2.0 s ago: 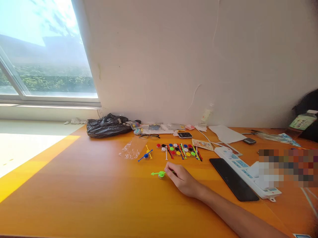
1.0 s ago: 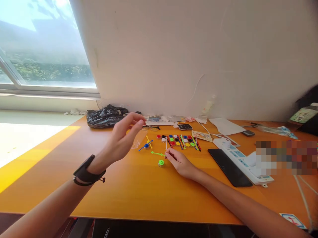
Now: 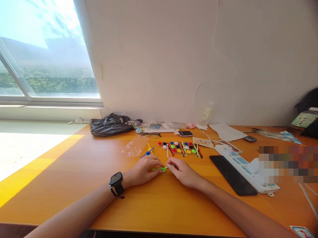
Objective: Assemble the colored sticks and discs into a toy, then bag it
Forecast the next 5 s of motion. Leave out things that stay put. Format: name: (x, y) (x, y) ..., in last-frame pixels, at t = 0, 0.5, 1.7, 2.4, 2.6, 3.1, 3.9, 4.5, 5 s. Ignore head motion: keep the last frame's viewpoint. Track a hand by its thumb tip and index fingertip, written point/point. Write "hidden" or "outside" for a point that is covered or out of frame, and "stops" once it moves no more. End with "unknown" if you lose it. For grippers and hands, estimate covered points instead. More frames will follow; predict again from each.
green arrow stick: (162, 169) (161, 168) (163, 169) (163, 169) (162, 169) (162, 169) (162, 169) (162, 169) (154, 160)
green disc: (163, 170) (162, 170) (162, 171) (162, 170) (162, 170) (162, 170) (162, 170) (162, 170) (152, 162)
left hand: (163, 171)/(164, 171) (164, 171)/(164, 170) (163, 173)/(162, 174) (163, 173)/(165, 160) (158, 161)/(161, 155) (158, 160)/(161, 157) (134, 145)/(129, 148) (163, 180)/(170, 167) (156, 164)/(157, 167)
right hand: (166, 165)/(169, 170) (167, 166)/(168, 169) (166, 167)/(167, 171) (169, 159)/(169, 161) (170, 157)/(168, 162) (172, 153)/(171, 162) (172, 157)/(176, 164) (174, 156)/(171, 157) (171, 164)/(164, 160)

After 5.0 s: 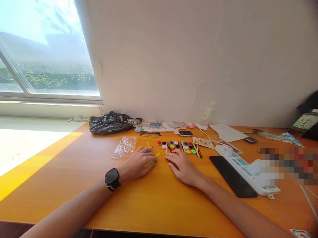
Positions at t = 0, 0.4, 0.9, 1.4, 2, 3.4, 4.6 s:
green arrow stick: (154, 159) (150, 156) (149, 154) stops
green disc: (152, 161) (148, 156) (148, 154) hidden hidden (146, 154) (146, 154)
white arrow stick: (166, 149) (164, 153) (164, 159) (166, 165) (168, 162) (160, 170) (162, 169)
white disc: (164, 146) (161, 148) (158, 152) (158, 152) (159, 164) (161, 168) (159, 169)
blue arrow spinner: (148, 151) (146, 152) (144, 152) (143, 152) stops
left hand: (155, 163)/(157, 166) (148, 158)/(153, 157) (149, 157)/(153, 150) (155, 163)/(159, 150) (159, 168)/(165, 163) (168, 175)/(167, 172) (161, 171)/(162, 172)
right hand: (171, 163)/(164, 160) (169, 166)/(165, 168) (168, 168)/(160, 160) (163, 175)/(157, 158) (170, 166)/(166, 167) (165, 170)/(164, 173) (166, 170)/(166, 173)

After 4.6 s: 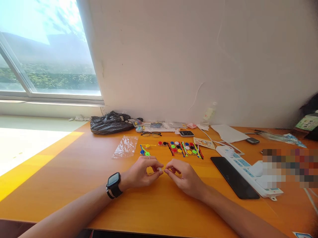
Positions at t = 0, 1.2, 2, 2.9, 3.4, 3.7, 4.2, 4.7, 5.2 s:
white arrow stick: (162, 170) (161, 174) (162, 162) (158, 154) (148, 145) (154, 147) (154, 147) (153, 152) (153, 151)
white disc: (160, 169) (163, 171) (161, 163) (157, 154) (148, 146) (153, 149) stops
left hand: (162, 172)/(163, 172) (165, 172)/(167, 171) (163, 165)/(160, 164) (157, 153)/(157, 151) (150, 146)/(146, 148) (149, 150)/(150, 153) (156, 162)/(160, 152) (155, 159)/(158, 151) (153, 152)/(153, 146)
right hand: (167, 170)/(167, 173) (168, 167)/(169, 171) (175, 159)/(181, 183) (174, 159)/(176, 182) (173, 160)/(176, 183) (169, 163)/(173, 177) (170, 167)/(167, 158) stops

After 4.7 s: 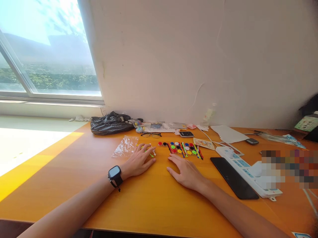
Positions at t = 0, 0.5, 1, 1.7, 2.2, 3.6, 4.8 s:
red arrow stick: (170, 150) (170, 150) (172, 155) (170, 159) (168, 158) (166, 171) (166, 171)
red disc: (160, 143) (160, 143) (160, 143) (164, 150) (166, 172) stops
left hand: (155, 159)/(158, 151) (153, 153)/(153, 146) (158, 146)/(158, 145) (165, 152)/(164, 152) (166, 171)/(168, 165) (161, 173)/(160, 174) (165, 174)/(163, 174)
right hand: (169, 168)/(167, 159) (169, 168)/(169, 159) (171, 166)/(172, 168) (174, 165)/(173, 167) (174, 160)/(170, 162) (168, 172)/(171, 174) (168, 171)/(168, 173)

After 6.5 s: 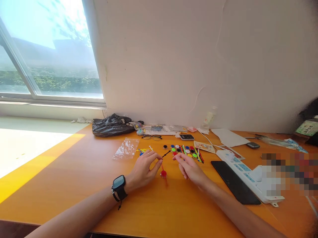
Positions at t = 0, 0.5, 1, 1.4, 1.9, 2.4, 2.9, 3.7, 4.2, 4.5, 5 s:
red arrow stick: (164, 175) (164, 175) (164, 175) (164, 175) (164, 175) (164, 175) (163, 172) (164, 156) (162, 151) stops
red disc: (163, 174) (163, 174) (163, 174) (163, 174) (163, 174) (163, 174) (163, 173) (164, 157) (162, 152) stops
black arrow stick: (165, 154) (165, 154) (165, 154) (164, 156) (160, 141) (166, 143) (166, 145) (158, 137) (158, 142) (159, 140) (168, 171)
black disc: (165, 146) (165, 146) (165, 146) (165, 146) (165, 146) (165, 146) (165, 146) (160, 145) (159, 143) (162, 138) (163, 153)
left hand: (161, 160)/(162, 163) (155, 156)/(160, 158) (162, 153)/(162, 154) (164, 154)/(163, 155) (160, 144)/(160, 142) (165, 146)/(166, 147) (165, 147)/(167, 150) (160, 138)/(160, 141) (160, 146)/(158, 149) (161, 143)/(160, 145) (167, 173)/(170, 177)
right hand: (176, 155)/(174, 161) (173, 164)/(166, 159) (178, 160)/(171, 159) (177, 160)/(171, 161) (174, 160)/(170, 161) (172, 161)/(170, 162) (170, 168)/(169, 168) (172, 169)/(167, 165) (169, 170)/(165, 165) (169, 169)/(166, 165) (173, 160)/(170, 159)

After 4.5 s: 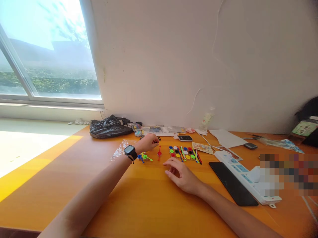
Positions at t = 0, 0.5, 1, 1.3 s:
black arrow stick: (156, 141) (165, 173) (161, 172) (158, 171)
black disc: (160, 139) (160, 155) (161, 173) (160, 172)
left hand: (158, 145)/(158, 147) (164, 176)/(167, 180) (161, 177)/(166, 178) (161, 175)/(164, 175)
right hand: (166, 171)/(163, 168) (170, 162)/(167, 161) (166, 173)/(166, 174) (166, 171)/(165, 174)

